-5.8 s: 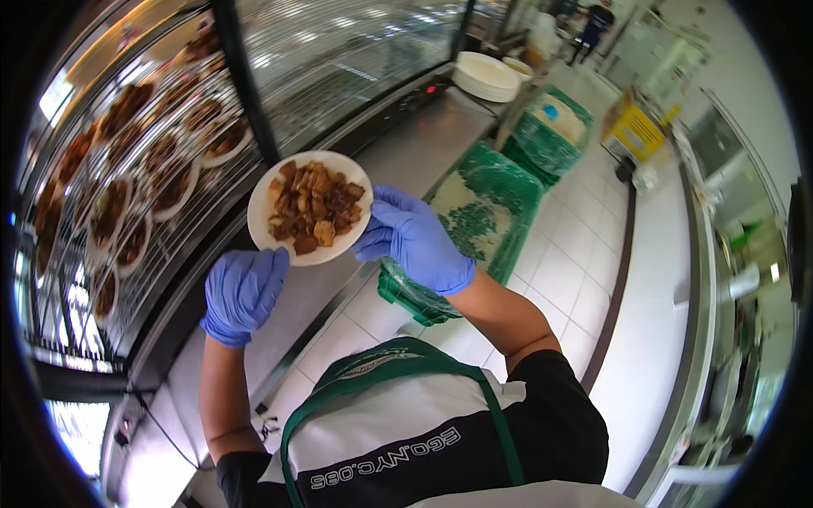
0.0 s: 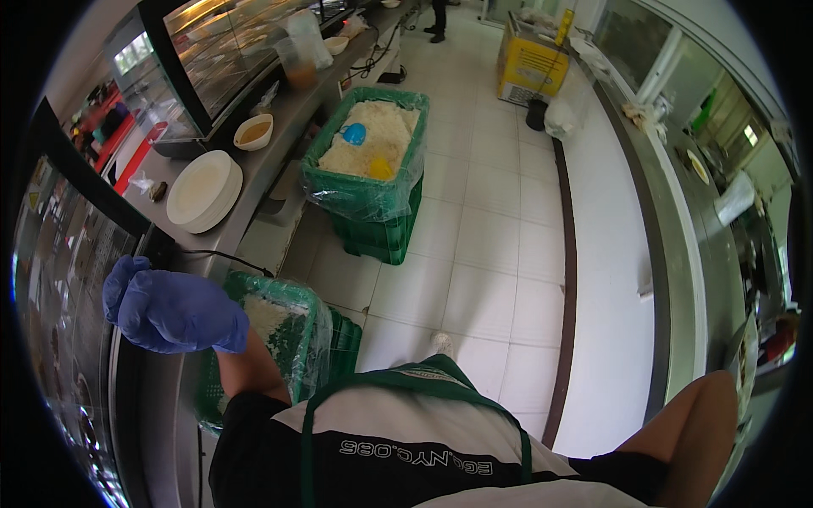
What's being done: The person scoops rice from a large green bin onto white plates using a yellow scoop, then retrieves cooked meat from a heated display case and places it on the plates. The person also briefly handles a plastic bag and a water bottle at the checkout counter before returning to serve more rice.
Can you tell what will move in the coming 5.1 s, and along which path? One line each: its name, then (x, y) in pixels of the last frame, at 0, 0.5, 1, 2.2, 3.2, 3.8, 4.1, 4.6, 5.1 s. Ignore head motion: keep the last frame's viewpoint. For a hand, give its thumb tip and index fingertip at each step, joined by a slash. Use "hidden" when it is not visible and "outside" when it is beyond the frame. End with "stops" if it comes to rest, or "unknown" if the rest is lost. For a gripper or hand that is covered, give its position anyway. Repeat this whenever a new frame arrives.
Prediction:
left hand: (155, 322)/(131, 274) (239, 199)/(212, 177) (392, 117)/(400, 104) (493, 82)/(494, 88) (464, 34)/(468, 37) (446, 19)/(445, 22) (454, 14)/(453, 17) (444, 7)/(444, 9) outside

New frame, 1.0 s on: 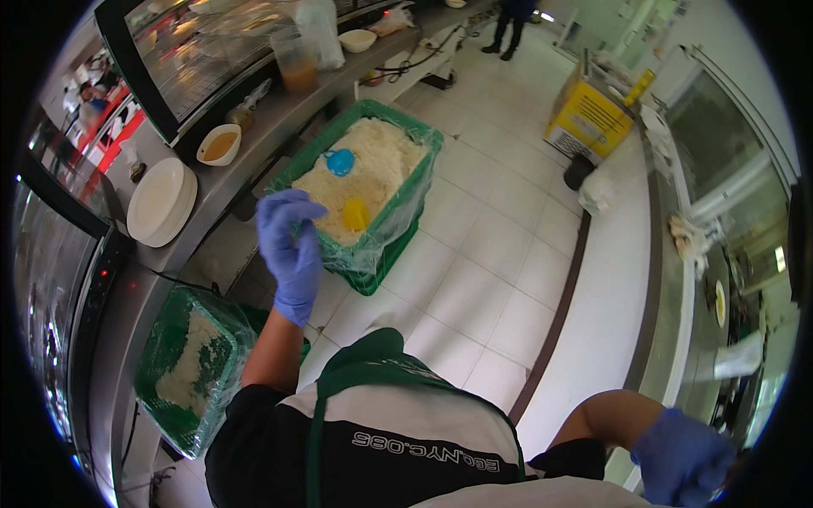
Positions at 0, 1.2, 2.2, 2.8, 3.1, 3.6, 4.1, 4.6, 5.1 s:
left hand: (309, 227)/(319, 217) (543, 136)/(543, 143) (536, 62)/(540, 67) (523, 38)/(522, 41) (534, 35)/(533, 38) (528, 24)/(528, 26) (547, 12)/(546, 15) (524, 24)/(520, 24) (525, 14)/(523, 15)

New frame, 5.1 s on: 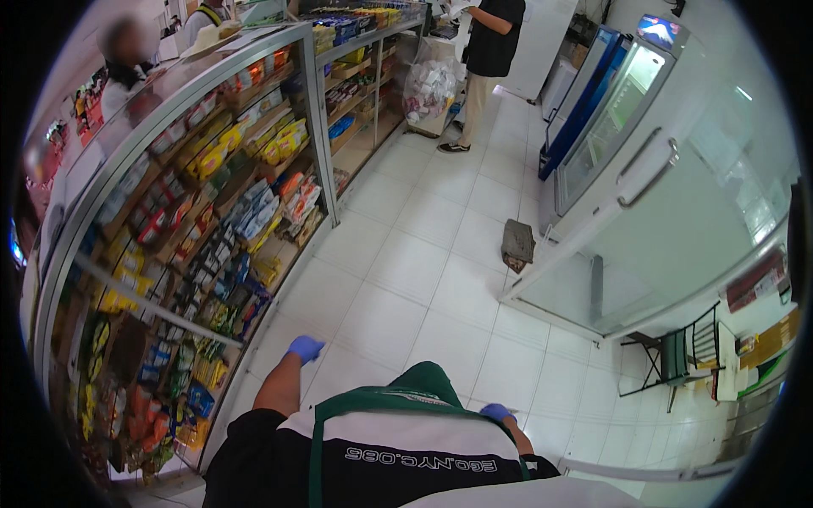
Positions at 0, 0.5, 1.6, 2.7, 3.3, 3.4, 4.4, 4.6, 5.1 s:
cream-colored Kopiko coffee packet: hidden hidden outside (452, 13) (451, 29) (451, 29) (448, 46) (450, 41) (450, 39)
left hand: (325, 345)/(314, 357) (392, 240)/(387, 243) (454, 9)/(451, 10) (455, 23)/(452, 25) (440, 40)/(442, 43) (440, 40)/(442, 43) (439, 48)/(439, 50) (440, 49)/(440, 49) (433, 60)/(431, 58)
right hand: (478, 409)/(477, 413) (513, 283)/(512, 288) (476, 8)/(475, 9) (453, 18)/(450, 20) (453, 32)/(450, 34) (452, 33)/(450, 35) (453, 48)/(453, 46) (456, 43)/(454, 43) (450, 36)/(450, 29)

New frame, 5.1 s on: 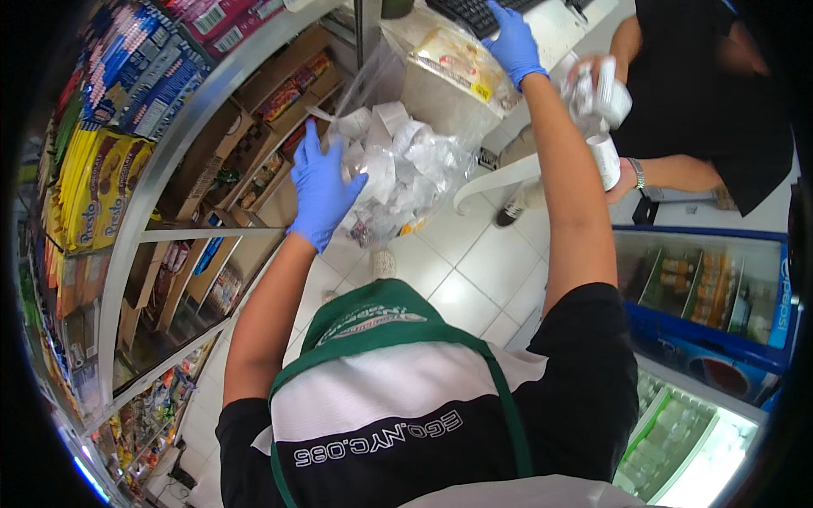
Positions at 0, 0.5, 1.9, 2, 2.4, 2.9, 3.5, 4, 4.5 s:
olive green water bottle with black cap: (396, 8) outside (177, 449) (168, 459) (180, 487) outside outside outside outside
left hand: (348, 173)/(346, 161) (275, 297)/(256, 282) (179, 487)/(154, 468) (193, 494)/(161, 475) (202, 489)/(188, 489) outside outside outside outside
right hand: (479, 31)/(488, 6) outside (213, 460)/(174, 431) (206, 477)/(164, 449) outside/(172, 494) (177, 502)/(176, 500) outside outside outside

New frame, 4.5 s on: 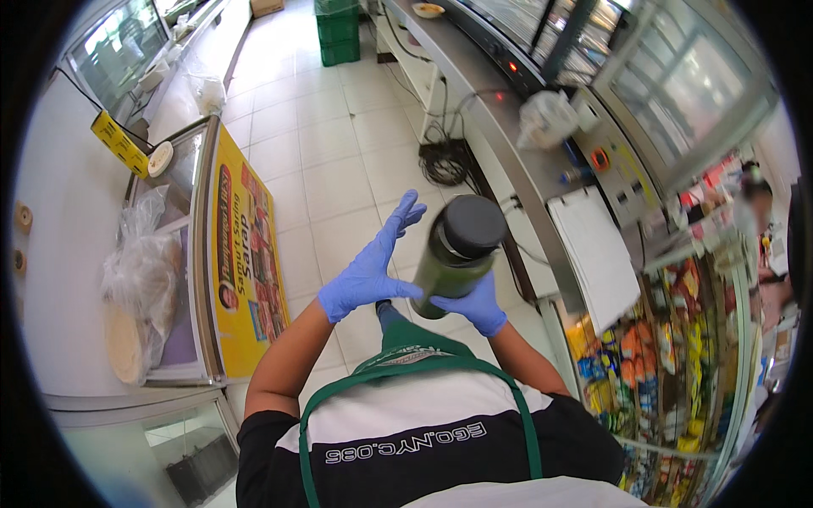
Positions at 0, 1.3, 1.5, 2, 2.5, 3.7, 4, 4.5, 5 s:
olive green water bottle with black cap: (455, 258) outside outside outside outside outside outside hidden hidden
small clear plastic bag: hidden hidden hidden hidden outside (377, 0) (372, 24) (362, 345) outside
left hand: (425, 285)/(408, 197) outside outside outside outside (353, 6)/(355, 7) (407, 15)/(408, 18) (462, 187)/(461, 195) (582, 348)/(568, 349)
right hand: (433, 300)/(459, 239) outside outside outside outside (345, 18)/(359, 20) (356, 60)/(358, 64) (300, 364)/(307, 375) outside

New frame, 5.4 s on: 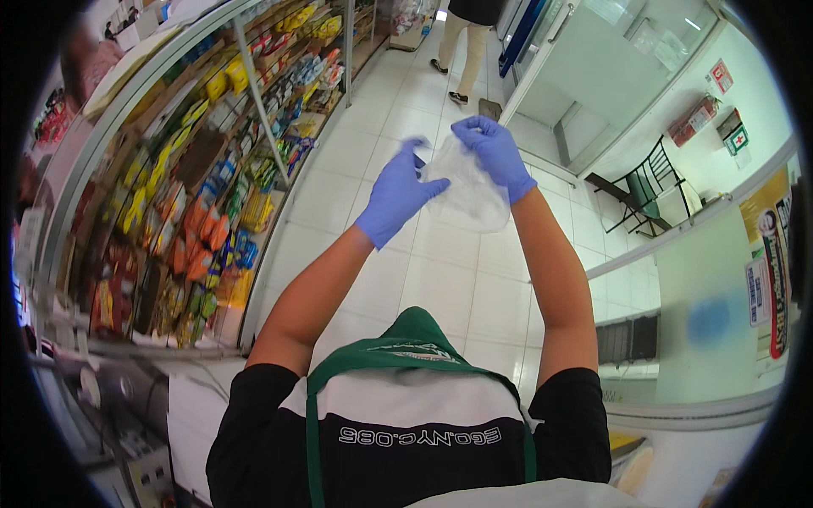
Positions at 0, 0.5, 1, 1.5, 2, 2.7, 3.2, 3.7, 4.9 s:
small clear plastic bag: (466, 188) (444, 59) (419, 27) (429, 16) outside outside outside outside outside
left hand: (430, 166)/(423, 152) (407, 44)/(411, 42) (399, 15)/(402, 13) (416, 6)/(419, 8) outside outside outside outside outside
right hand: (459, 131)/(458, 125) (470, 49)/(467, 46) (438, 28)/(437, 25) (442, 16)/(438, 14) outside outside stops

